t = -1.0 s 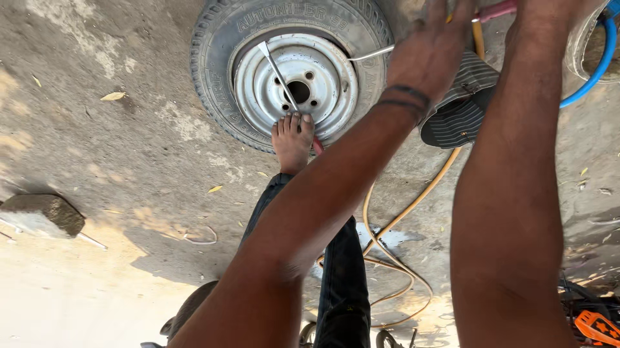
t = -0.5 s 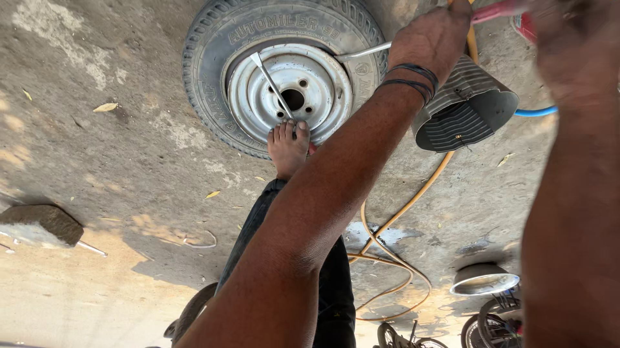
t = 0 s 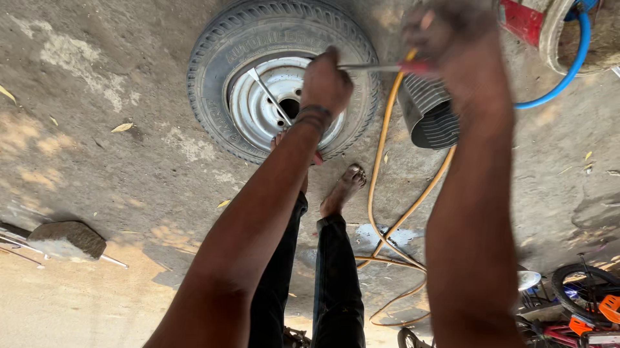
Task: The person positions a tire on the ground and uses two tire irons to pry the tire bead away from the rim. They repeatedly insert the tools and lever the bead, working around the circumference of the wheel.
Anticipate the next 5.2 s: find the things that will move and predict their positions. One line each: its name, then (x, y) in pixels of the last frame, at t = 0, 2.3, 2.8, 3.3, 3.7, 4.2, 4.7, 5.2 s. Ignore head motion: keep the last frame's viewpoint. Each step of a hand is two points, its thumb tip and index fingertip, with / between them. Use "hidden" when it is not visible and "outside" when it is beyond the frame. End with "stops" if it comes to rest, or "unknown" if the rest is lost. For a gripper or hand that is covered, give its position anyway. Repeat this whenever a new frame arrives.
red-handled tire iron: (373, 68) (407, 74) (380, 121) (328, 140) (329, 140) (379, 144) (405, 127) (412, 131)
left hand: (343, 67)/(346, 55) (445, 76)/(442, 77) (374, 108)/(374, 87) (328, 146)/(332, 131) (335, 149)/(332, 138) (386, 160)/(374, 149) (431, 139)/(438, 126) (435, 143)/(441, 131)

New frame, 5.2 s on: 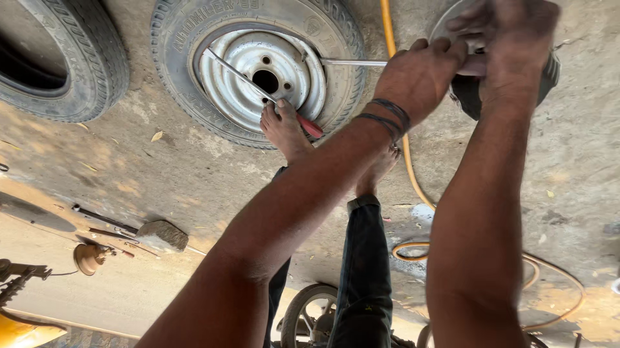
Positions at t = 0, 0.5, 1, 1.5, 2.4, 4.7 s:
red-handled tire iron: (402, 64) (393, 79) (316, 120) (289, 115) (362, 146) (280, 143)
red-handled tire iron: (263, 93) (263, 93) (263, 93) (263, 93) (263, 93) (209, 155)
left hand: (448, 73)/(455, 54) (429, 97)/(448, 83) (297, 187)/(302, 173) (249, 133)/(256, 123) (361, 134)/(352, 128) (214, 118)/(214, 121)
right hand: outside/(482, 2) (456, 47)/(447, 53) (294, 145)/(333, 130) (240, 151)/(246, 162) (383, 181)/(384, 194) (243, 167)/(243, 171)

